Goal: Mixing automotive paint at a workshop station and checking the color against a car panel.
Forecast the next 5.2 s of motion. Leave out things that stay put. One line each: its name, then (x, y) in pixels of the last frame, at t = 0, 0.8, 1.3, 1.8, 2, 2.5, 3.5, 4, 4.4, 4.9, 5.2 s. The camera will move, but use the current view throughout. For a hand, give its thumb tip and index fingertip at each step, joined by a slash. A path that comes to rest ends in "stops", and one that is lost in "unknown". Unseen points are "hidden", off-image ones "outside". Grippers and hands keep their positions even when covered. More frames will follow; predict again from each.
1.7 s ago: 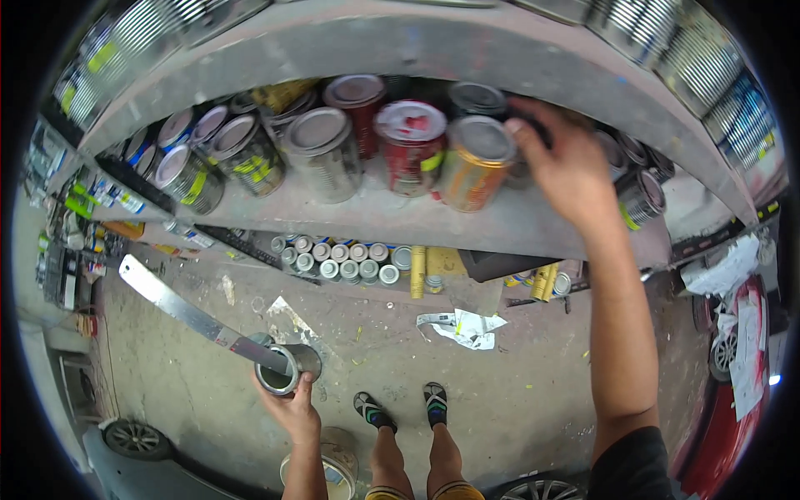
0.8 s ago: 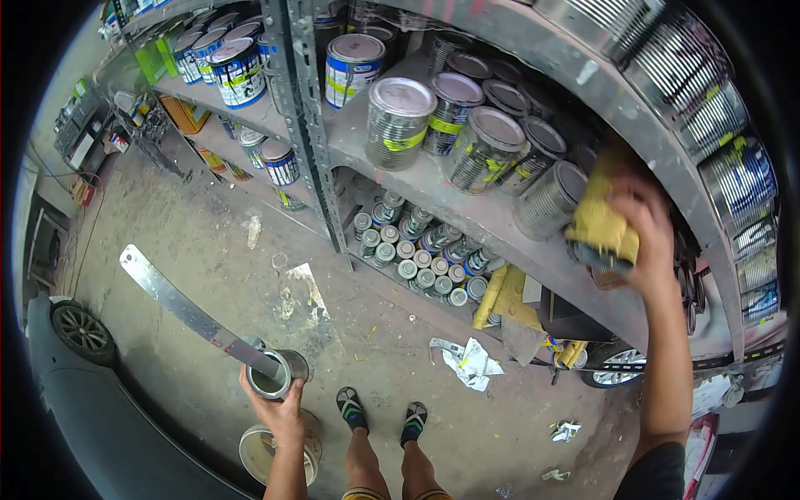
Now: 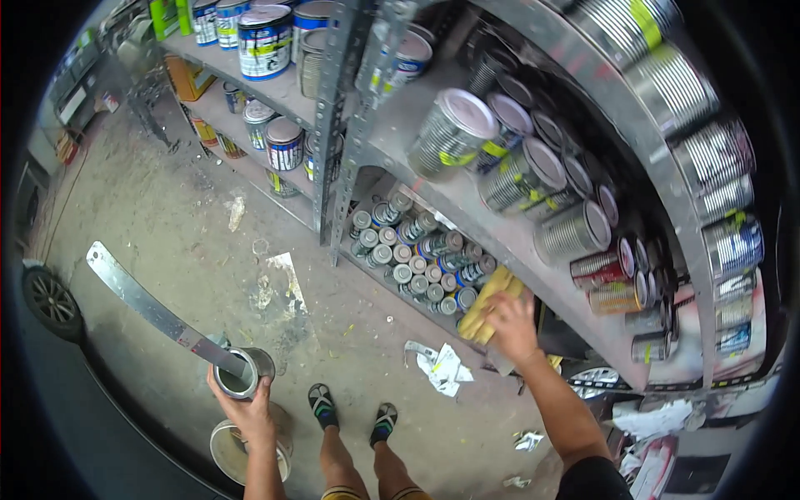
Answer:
open tin of gray-green paint: (244, 371) (191, 340) (185, 345) (142, 361) (113, 368) (48, 334) hidden hidden hidden hidden hidden
long metal stirring stick: (160, 315) (121, 301) (115, 303) (71, 306) (44, 301) hidden hidden hidden hidden hidden hidden
yellow paper roll: (496, 307) (513, 302) (513, 302) (513, 302) (513, 302) hidden hidden hidden hidden hidden hidden
ribbed silver tin of blue-gray paint: hidden hidden (499, 83) (517, 165) (466, 220) (116, 171) hidden (133, 0) hidden hidden hidden
round lid with gray-green paint: (218, 340) (175, 320) (167, 325) (118, 324) (99, 323) (55, 317) hidden hidden hidden hidden outside
dusty round lid with blue underside: hidden hidden hidden hidden hidden (121, 127) (129, 6) outside hidden hidden hidden
left hand: (263, 374)/(220, 357) (212, 346)/(178, 334) (205, 350)/(175, 337) (165, 363)/(130, 350) (142, 370)/(101, 351) (84, 342)/(52, 331) unknown
right hand: (494, 327)/(487, 315) (543, 71)/(545, 61) (513, 63)/(517, 51) (559, 182)/(547, 129) (510, 271)/(521, 153) (115, 210)/(128, 73) unknown

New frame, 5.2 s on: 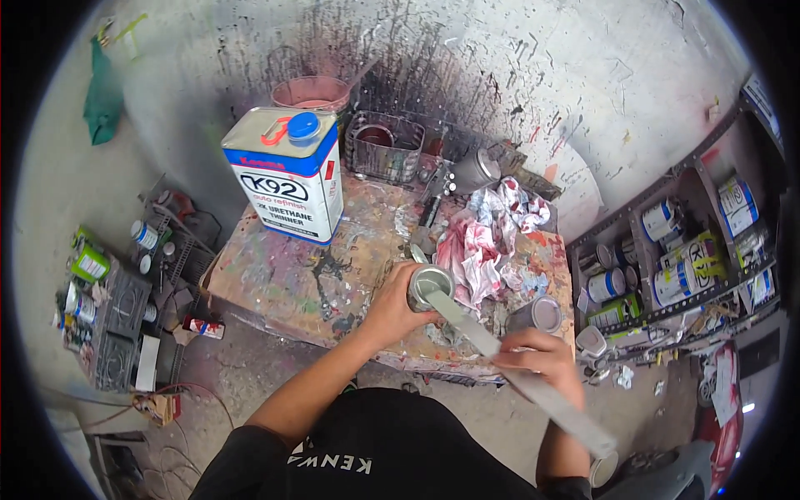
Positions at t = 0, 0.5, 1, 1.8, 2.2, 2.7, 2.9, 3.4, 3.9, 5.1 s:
long metal stirring stick: (519, 372) (509, 338) (556, 343) (606, 288) (592, 270) (604, 303) (634, 332) (605, 326) (610, 351) (582, 342)
round lid with gray-green paint: (416, 254) (378, 265) stops
white rag with dark red stains: (521, 205) (521, 205) (521, 205) (539, 214) (559, 195) (539, 168) (509, 119) (318, 419) hidden hidden
left hand: (441, 319)/(425, 267) (366, 266)/(363, 266) (404, 221)/(394, 205) (534, 212)/(524, 209) (570, 201)/(572, 200) (551, 168)/(542, 161) (520, 138)/(489, 125) (328, 399)/(312, 393) (524, 349)/(525, 319) (541, 311)/(530, 301)
right hand: (507, 374)/(500, 358) (525, 346)/(526, 332) (576, 351)/(572, 339) (613, 287)/(606, 274) (592, 254)/(589, 237) (613, 310)/(607, 292) (648, 323)/(640, 312) (605, 345)/(605, 328) (575, 345)/(575, 333) (561, 350)/(553, 327)

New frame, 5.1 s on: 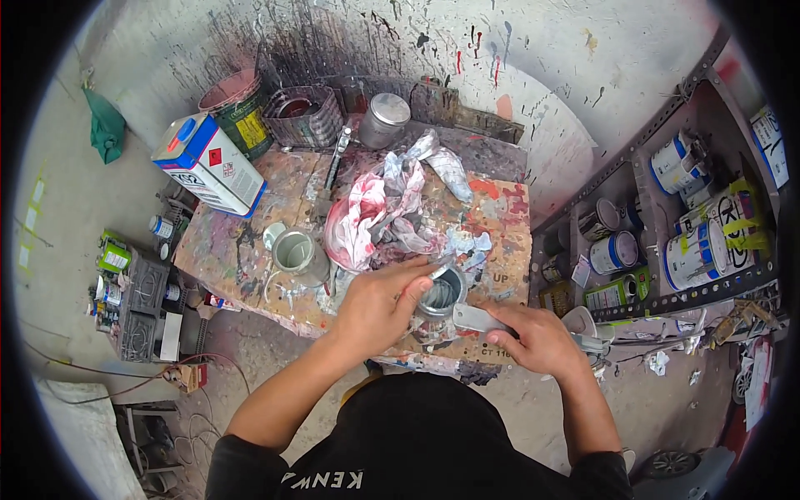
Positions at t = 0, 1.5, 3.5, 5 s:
long metal stirring stick: (525, 331) (605, 319) (214, 481) (155, 487)
ribbed silver tin of blue-gray paint: (439, 294) (445, 312) outside outside
dusty round lid with blue underside: (438, 269) (440, 221) stops
left hand: (431, 283)/(428, 267) (450, 334)/(440, 273) outside outside
right hand: (488, 338)/(483, 305) (637, 331)/(638, 296) (220, 486)/(223, 485) (154, 487)/(159, 489)

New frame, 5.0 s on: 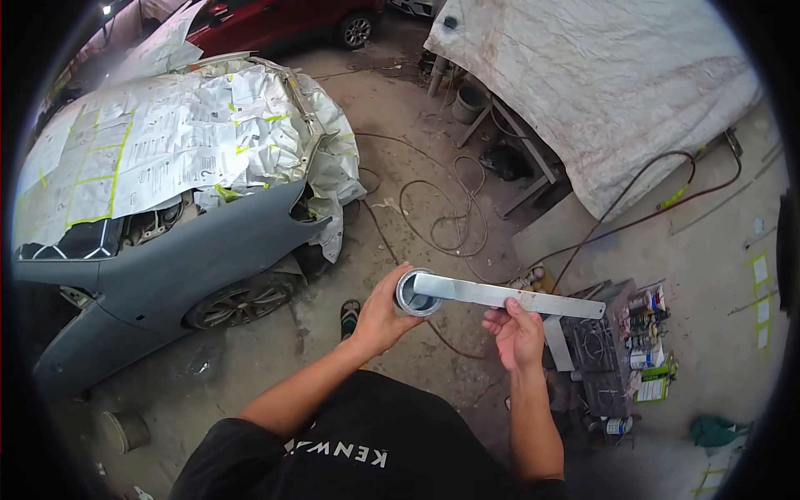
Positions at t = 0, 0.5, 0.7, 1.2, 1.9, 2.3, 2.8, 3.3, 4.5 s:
long metal stirring stick: (510, 297) (506, 216) (496, 201) (506, 204) (548, 422) outside outside hidden hidden
ribbed silver tin of blue-gray paint: (419, 292) (423, 209) (422, 190) (428, 183) (513, 345) (481, 494) outside outside hidden
left hand: (425, 317)/(408, 266) (429, 227)/(421, 184) (423, 207)/(420, 165) (428, 200)/(428, 164) (497, 358)/(532, 324) (463, 492)/(505, 491) outside outside unknown
right hand: (513, 299)/(502, 298) (508, 218)/(500, 217) (457, 186)/(457, 175) (506, 204)/(498, 203) (547, 422)/(543, 415) outside outside unknown

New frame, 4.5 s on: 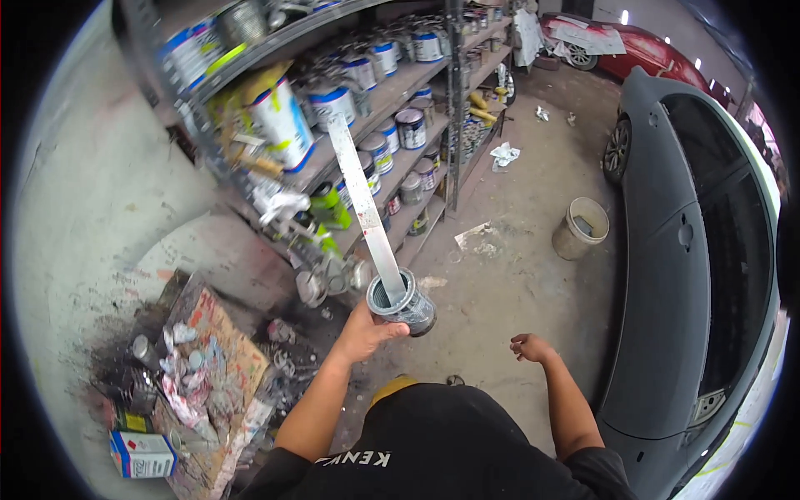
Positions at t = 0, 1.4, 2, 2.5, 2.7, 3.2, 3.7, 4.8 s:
long metal stirring stick: (365, 210) (458, 133) (403, 163) (371, 193) (364, 213) (370, 222) (369, 202) (443, 434)
ribbed silver tin of blue-gray paint: (402, 302) (491, 175) (458, 187) (433, 201) (426, 209) (430, 204) (431, 189) (482, 374)
K92 tint can with pouring lid: hidden (379, 53) (379, 53) (379, 53) (377, 52) (388, 50) (394, 43) (393, 289)
left hand: (411, 330)/(405, 284) (513, 184)/(478, 165) (482, 187)/(440, 184) (456, 202)/(416, 196) (453, 203)/(413, 207) (452, 194)/(413, 206) (453, 181)/(413, 189) (487, 349)/(473, 394)
right hand: (511, 346)/(513, 342) (543, 237)/(535, 245) (513, 244)/(510, 256) (428, 66)/(426, 61) (386, 55)/(388, 53) (402, 50)/(401, 52) (406, 32)/(403, 50) (371, 240)/(389, 252)

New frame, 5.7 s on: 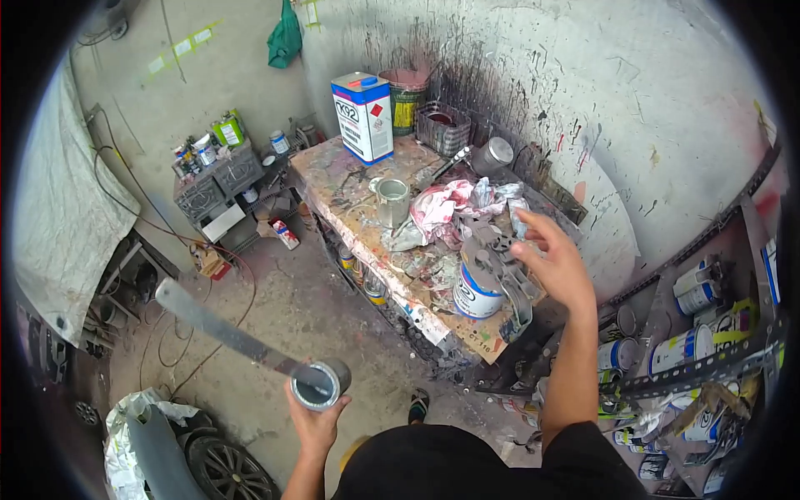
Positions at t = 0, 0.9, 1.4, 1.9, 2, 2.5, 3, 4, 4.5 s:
long metal stirring stick: (238, 337) (340, 194) (384, 189) (350, 196) (352, 197) (345, 201) (371, 197) (398, 196) (406, 197)
ribbed silver tin of blue-gray paint: (320, 384) (347, 265) (354, 266) (341, 268) (342, 269) (339, 272) (349, 271) stops
K92 tint can with pouring lid: (482, 280) (483, 282) (495, 289) (480, 279) (487, 282) (496, 289) (503, 302) (376, 265) (374, 260)
left hand: (355, 401)/(305, 367) (356, 287)/(343, 243) (354, 288)/(353, 238) (344, 289)/(342, 244) (346, 291)/(344, 245) (344, 294)/(343, 249) (348, 292)/(346, 245) stops
right hand: (522, 234)/(526, 219) (514, 253)/(523, 243) (520, 266)/(542, 258) (520, 262)/(521, 247) (518, 243)/(527, 241) (537, 246)/(549, 282) (556, 329)/(523, 342) (331, 249)/(421, 288) (355, 267)/(388, 263)

